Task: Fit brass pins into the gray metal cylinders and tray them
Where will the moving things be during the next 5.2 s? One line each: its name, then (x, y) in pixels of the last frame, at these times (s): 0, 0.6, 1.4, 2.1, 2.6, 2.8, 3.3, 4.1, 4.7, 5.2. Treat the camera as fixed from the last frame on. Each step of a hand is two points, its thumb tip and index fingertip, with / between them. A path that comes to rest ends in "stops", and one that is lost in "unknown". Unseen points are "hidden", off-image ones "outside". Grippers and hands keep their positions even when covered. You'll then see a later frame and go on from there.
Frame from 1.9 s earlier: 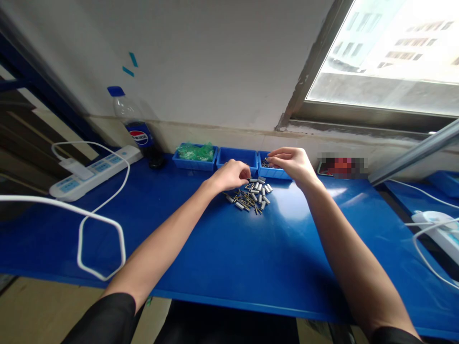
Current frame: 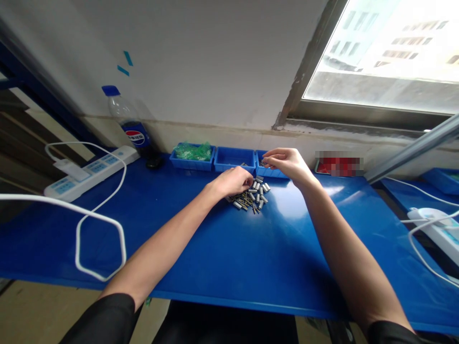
left hand: (247, 187)/(250, 189) (239, 186)/(249, 183) (251, 175)/(250, 173) (241, 185)/(249, 183) (251, 173)/(249, 162) (248, 173)/(249, 165) (223, 187)/(234, 186) (243, 171)/(246, 169) (235, 186)/(240, 184) (238, 182)/(246, 181)
right hand: (263, 161)/(263, 159) (260, 164)/(260, 163) (258, 165)/(258, 163) (261, 164)/(260, 162) (251, 170)/(251, 170) (253, 168)/(253, 168) (264, 158)/(262, 156) (253, 170)/(253, 169) (263, 160)/(263, 158) (258, 164)/(257, 163)

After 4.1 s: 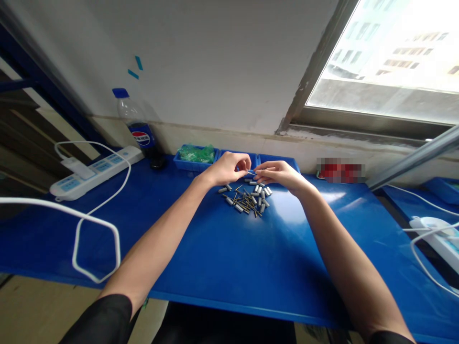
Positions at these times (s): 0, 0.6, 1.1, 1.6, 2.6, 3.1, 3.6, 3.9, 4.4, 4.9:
brass pin: hidden hidden hidden hidden hidden (249, 168) (253, 168) (261, 168) hidden hidden
left hand: (246, 174)/(249, 173) (237, 189)/(242, 187) (240, 185)/(248, 184) (255, 172)/(255, 169) (243, 188)/(250, 187) (249, 168)/(253, 164) (254, 170)/(248, 168) (252, 173)/(252, 171) (247, 191)/(253, 192) (241, 192)/(248, 194)
right hand: (255, 173)/(255, 173) (266, 164)/(265, 162) (260, 168)/(260, 167) (257, 171)/(257, 170) (263, 165)/(262, 164) (266, 162)/(265, 161) (257, 172)/(257, 169) (262, 167)/(263, 166) (270, 161)/(270, 160) (267, 164)/(266, 163)

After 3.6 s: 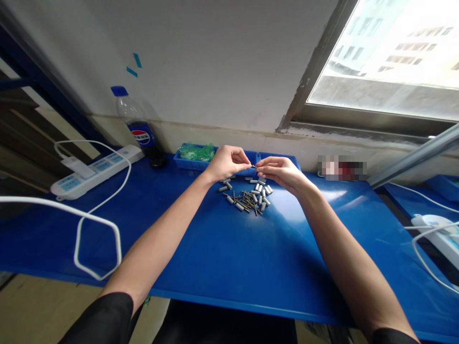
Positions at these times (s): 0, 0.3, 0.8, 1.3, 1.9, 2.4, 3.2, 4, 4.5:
left hand: (254, 168)/(249, 166) (253, 172)/(253, 170) (248, 190)/(254, 191) (241, 191)/(249, 193) (254, 174)/(252, 171) (244, 193)/(249, 193) (254, 174)/(255, 170) (241, 190)/(247, 191) (250, 179)/(257, 178)
right hand: (258, 170)/(258, 167) (263, 165)/(264, 164) (271, 159)/(271, 158) (268, 163)/(267, 161) (258, 173)/(257, 171) (271, 161)/(270, 159) (261, 167)/(260, 167) (271, 161)/(271, 161) (265, 164)/(265, 165)

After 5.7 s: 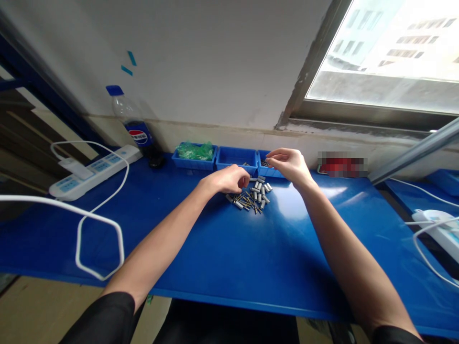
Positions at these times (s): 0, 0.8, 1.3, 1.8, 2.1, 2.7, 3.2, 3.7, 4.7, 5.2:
left hand: (239, 191)/(245, 191) (234, 187)/(242, 189) (254, 171)/(253, 168) (245, 193)/(250, 193) (241, 194)/(245, 195) (256, 172)/(253, 168) (245, 183)/(246, 180) (232, 196)/(240, 194) (251, 173)/(252, 169) (243, 177)/(244, 173)
right hand: (268, 161)/(266, 159) (265, 163)/(263, 162) (256, 169)/(257, 169) (270, 158)/(272, 156) (268, 160)/(267, 158) (260, 160)/(259, 164) (261, 165)/(262, 164) (265, 162)/(266, 160) (258, 173)/(256, 169) (251, 164)/(252, 161)

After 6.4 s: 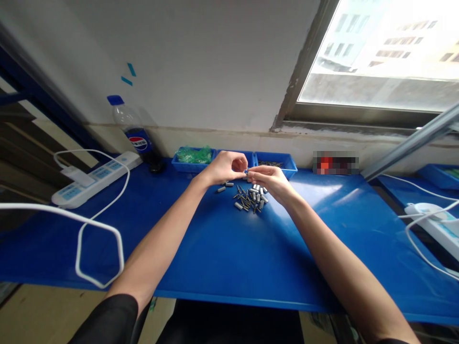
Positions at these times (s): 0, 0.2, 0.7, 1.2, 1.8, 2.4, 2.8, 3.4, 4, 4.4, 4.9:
left hand: (246, 175)/(246, 171) (246, 177)/(247, 173) (236, 190)/(242, 191) (236, 185)/(239, 187) (244, 189)/(243, 184) (236, 188)/(240, 189) (234, 192)/(243, 193) (252, 182)/(249, 180) (241, 195)/(243, 195) (237, 192)/(245, 191) (250, 181)/(249, 179)
right hand: (249, 174)/(248, 173) (251, 176)/(249, 174) (271, 163)/(268, 160) (268, 174)/(265, 172) (256, 182)/(256, 181) (266, 174)/(266, 169) (266, 176)/(264, 172) (259, 181)/(258, 179) (263, 177)/(266, 164) (262, 177)/(263, 170) (262, 176)/(261, 172)

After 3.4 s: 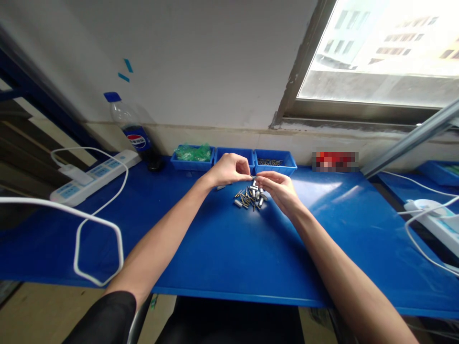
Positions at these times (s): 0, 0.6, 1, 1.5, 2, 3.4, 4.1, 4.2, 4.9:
left hand: (252, 179)/(249, 177) (241, 193)/(243, 193) (236, 190)/(244, 188) (249, 178)/(249, 177) (249, 178)/(249, 178) (259, 173)/(252, 170) (251, 179)/(250, 177) (249, 186)/(249, 183) (240, 192)/(243, 193)
right hand: (259, 179)/(258, 176) (263, 174)/(265, 162) (262, 175)/(262, 168) (262, 173)/(260, 170) (259, 177)/(257, 175) (262, 175)/(259, 171) (270, 166)/(273, 158) (270, 167)/(271, 160) (272, 173)/(271, 172)

